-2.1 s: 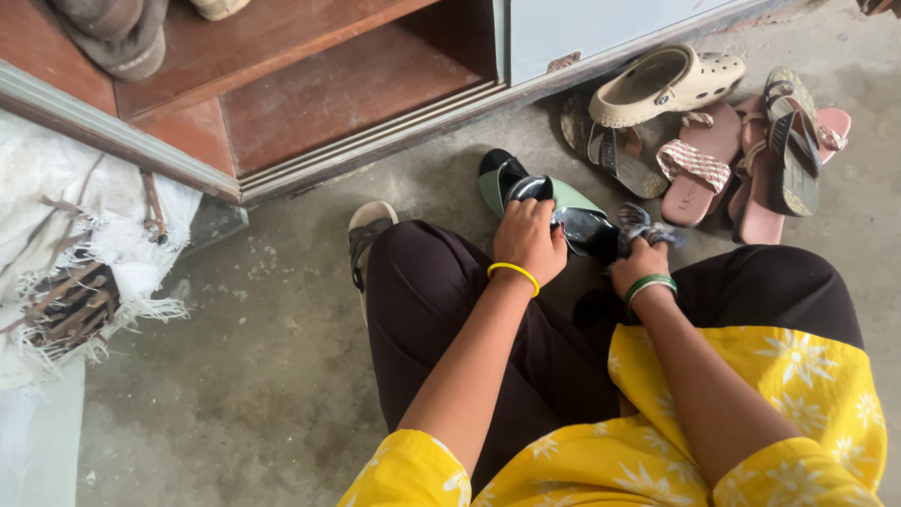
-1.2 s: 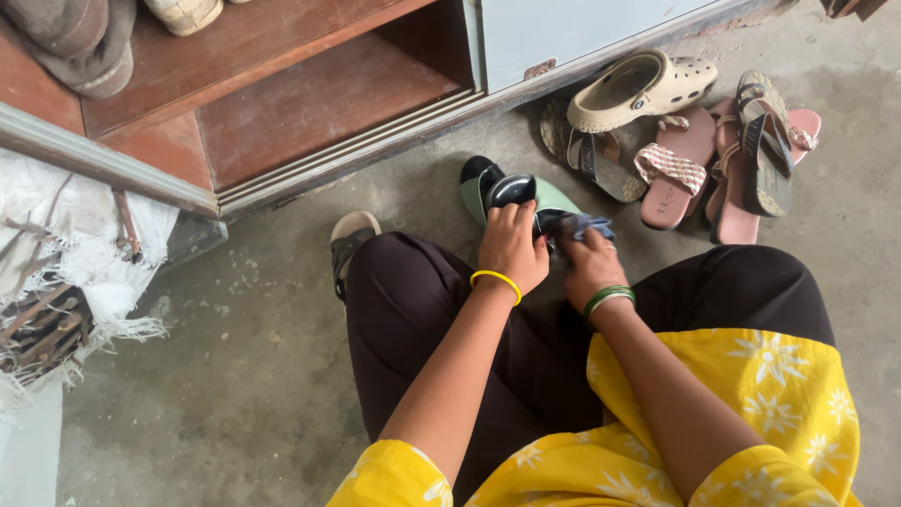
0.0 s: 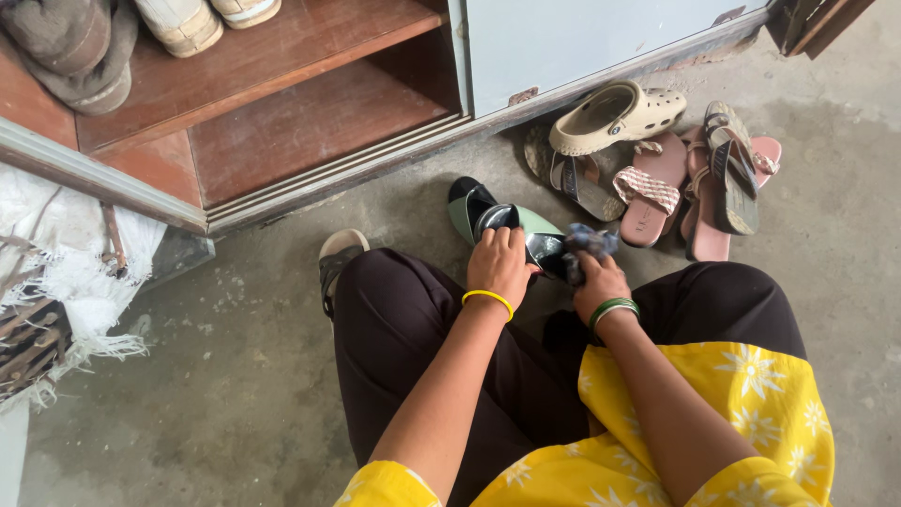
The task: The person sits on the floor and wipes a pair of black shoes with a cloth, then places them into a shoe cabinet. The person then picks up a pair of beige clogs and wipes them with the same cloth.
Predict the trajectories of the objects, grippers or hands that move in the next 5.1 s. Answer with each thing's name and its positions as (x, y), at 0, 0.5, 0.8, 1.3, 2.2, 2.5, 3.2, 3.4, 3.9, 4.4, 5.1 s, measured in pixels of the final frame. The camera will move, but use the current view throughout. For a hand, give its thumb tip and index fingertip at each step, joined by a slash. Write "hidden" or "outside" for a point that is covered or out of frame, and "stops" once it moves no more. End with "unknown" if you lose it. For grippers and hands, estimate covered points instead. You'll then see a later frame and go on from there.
black sandal with green strap: (538, 244) (538, 240) (539, 233) (565, 223) (575, 228) (578, 229) (583, 235) (587, 242) (580, 238) (578, 242) (561, 246)
blue-grey checked cloth: (590, 245) (577, 240) (572, 242) (590, 246) (589, 264) (599, 268) (600, 195) (597, 183) (589, 187) (628, 204) (578, 262)
left hand: (537, 265)/(520, 240) (535, 263)/(522, 229) (538, 248)/(535, 228) (559, 242)/(563, 217) (556, 249)/(570, 215) (556, 261)/(573, 214) (579, 271)/(592, 230) (576, 272)/(589, 226) (575, 274)/(591, 225) (564, 265)/(578, 230) (552, 259)/(556, 244)
right hand: (581, 284)/(577, 255) (574, 273)/(566, 246) (564, 280)/(561, 246) (575, 274)/(582, 235) (574, 290)/(576, 259) (597, 275)/(601, 263) (610, 224)/(598, 211) (614, 219)/(593, 203) (605, 221)/(583, 209) (637, 226)/(636, 198) (564, 306)/(574, 263)

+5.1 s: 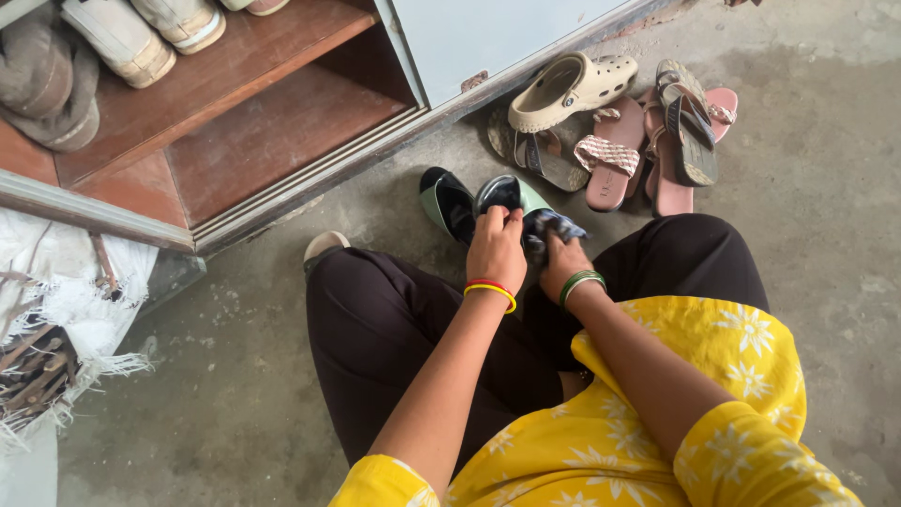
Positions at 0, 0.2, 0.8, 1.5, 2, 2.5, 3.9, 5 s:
black sandal with green strap: (524, 214) (520, 216) (497, 216) (489, 215) (498, 212) (499, 215) (535, 204) (550, 181)
blue-grey checked cloth: (552, 230) (542, 232) (535, 229) (544, 224) (554, 224) (555, 230) (565, 230) (568, 210)
left hand: (516, 227)/(520, 213) (511, 236)/(515, 213) (500, 244)/(490, 208) (497, 236)/(480, 206) (495, 240)/(486, 207) (494, 241)/(485, 208) (522, 235)/(532, 195) (541, 211)/(556, 179)
right hand: (543, 274)/(549, 232) (531, 274)/(526, 238) (541, 260)/(541, 232) (542, 255)/(534, 225) (547, 255)/(541, 227) (546, 258)/(545, 233) (549, 253)/(553, 243) (535, 242)/(545, 219)

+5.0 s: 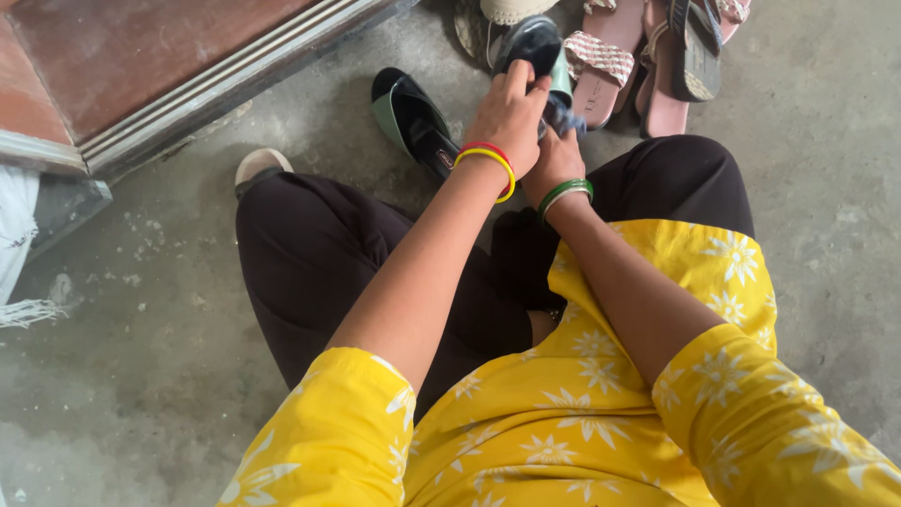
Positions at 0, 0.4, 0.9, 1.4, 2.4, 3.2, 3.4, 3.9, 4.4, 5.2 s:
black sandal with green strap: (543, 79) (529, 72) (498, 86) (490, 91) (503, 91) (536, 88) (545, 103) (560, 111) (483, 70) (406, 37)
blue-grey checked cloth: (560, 118) (550, 131) (546, 126) (554, 126) (589, 69) (548, 43) (578, 59) (613, 85) (598, 58) (571, 45)
left hand: (530, 118)/(550, 77) (508, 116)/(531, 68) (480, 127)/(491, 79) (476, 128)/(475, 73) (494, 108)/(493, 74) (523, 134)/(528, 92) (531, 146)/(521, 135) (566, 88)/(572, 91) (542, 39)/(523, 65) (479, 24)/(455, 38)
right hand: (522, 157)/(534, 129) (526, 150)/(540, 127) (531, 144)/(540, 122) (535, 166)/(543, 122) (574, 114)/(591, 74) (563, 101)/(550, 76) (578, 115)/(566, 84) (604, 111)/(607, 97) (588, 123)/(569, 90) (588, 118)/(539, 62)

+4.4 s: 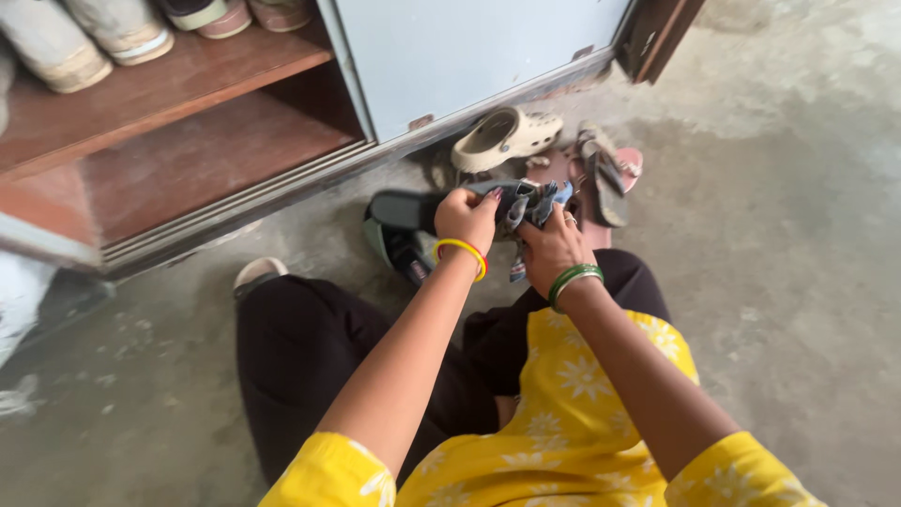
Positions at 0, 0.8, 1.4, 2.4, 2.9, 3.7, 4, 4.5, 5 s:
black sandal with green strap: (453, 210) (399, 187) (412, 205) (456, 216) (497, 176) (492, 246) (474, 250) (477, 239) (476, 241)
blue-grey checked cloth: (535, 206) (516, 196) (501, 218) (540, 205) (553, 244) (521, 256) (512, 243) (522, 287) (463, 306)
left hand: (495, 192)/(482, 207) (451, 181)/(435, 189) (457, 191)/(445, 200) (436, 182)/(473, 192) (417, 192)/(483, 179) (472, 253)/(485, 226) (457, 254)/(460, 253) (466, 241)/(467, 242) (459, 230)/(457, 230)
right hand: (533, 248)/(517, 225) (532, 245)/(494, 206) (514, 257)/(487, 224) (519, 254)/(493, 212) (554, 248)/(560, 232) (515, 260)/(527, 248) (503, 260)/(516, 241) (538, 312)/(521, 289) (462, 319)/(466, 301)

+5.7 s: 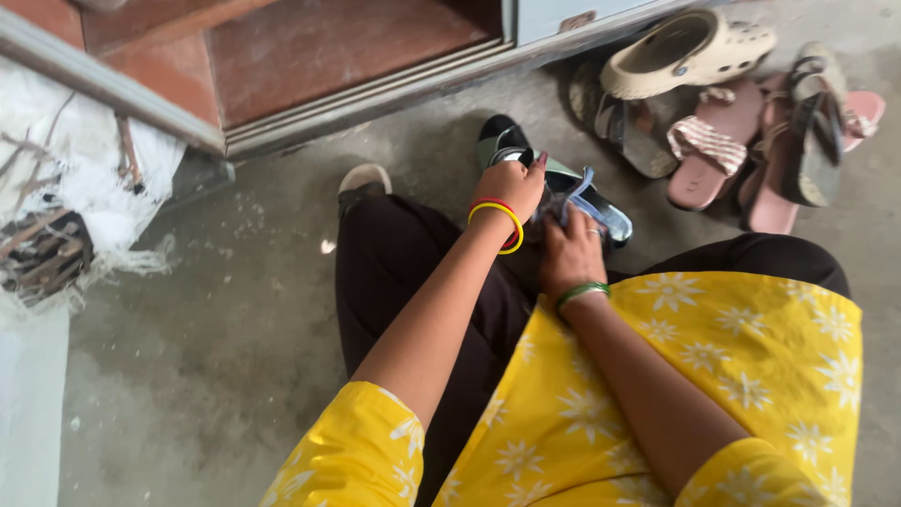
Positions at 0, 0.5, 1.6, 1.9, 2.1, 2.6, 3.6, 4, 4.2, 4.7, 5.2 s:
black sandal with green strap: (563, 194) (559, 191) (601, 189) (599, 196) (593, 194) (587, 192) (526, 46) (465, 71) (468, 78) (459, 55) (458, 24)
blue-grey checked cloth: (560, 208) (551, 199) (621, 224) (628, 232) (629, 230) (671, 217) stops
left hand: (544, 155)/(530, 187) (523, 152)/(517, 181) (555, 227)/(553, 178) (555, 225)/(543, 177) (555, 224)/(540, 178) (562, 191)/(554, 183) (542, 131)/(491, 79) (489, 131)/(492, 143) (488, 129)/(491, 128) (484, 108)/(478, 97) (488, 82)/(478, 79)
right hand: (547, 241)/(546, 207) (553, 245)/(550, 214) (569, 261)/(571, 207) (592, 261)/(620, 220) (605, 241)/(626, 218) (560, 255)/(608, 199) (541, 171)/(578, 145) (485, 146)/(527, 163) (484, 135)/(524, 158) (498, 114)/(508, 106) (502, 86)/(509, 84)

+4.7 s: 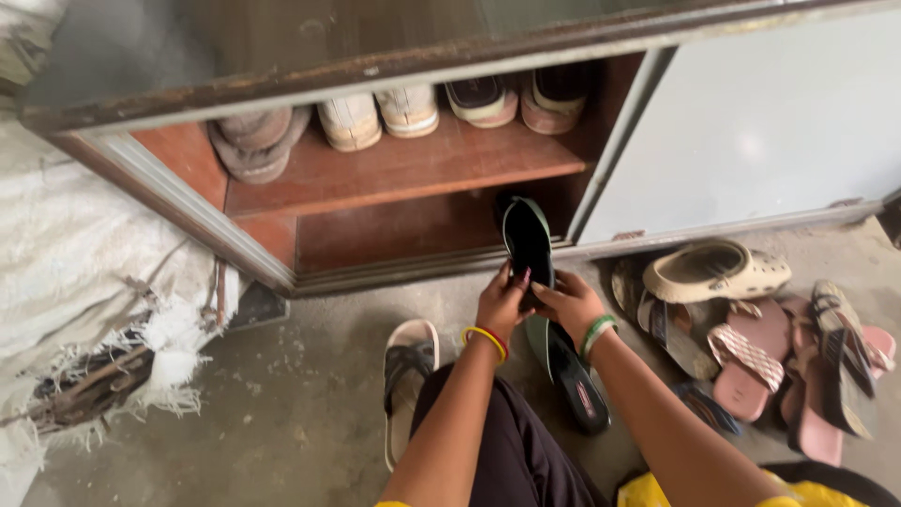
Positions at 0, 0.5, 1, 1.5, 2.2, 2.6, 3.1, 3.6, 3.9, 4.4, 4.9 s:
black sandal with green strap: (525, 248) (526, 223) (527, 218) (522, 202) (549, 197) stops
black sandal with green strap: (569, 375) (569, 375) (569, 375) (569, 375) (553, 327) (514, 263) (489, 227) (495, 209) (492, 205) (504, 203) (503, 198)
left hand: (524, 274)/(515, 259) (529, 253)/(515, 243) (524, 253)/(498, 248) (527, 248)/(497, 227) (552, 325)/(515, 302) (517, 279)/(517, 299) (515, 271)/(469, 226) (517, 247)/(478, 217) (508, 238)/(482, 229) (514, 206)/(473, 198) (511, 216)/(488, 200)
right hand: (538, 283)/(542, 272) (542, 259)/(544, 255) (548, 259)/(541, 246) (552, 279)/(551, 274) (550, 379)/(587, 347) (525, 327)/(561, 275) (529, 303)/(545, 281) (538, 324)/(552, 268) (523, 282)/(546, 223) (531, 362)/(547, 318) (548, 345)/(560, 287)

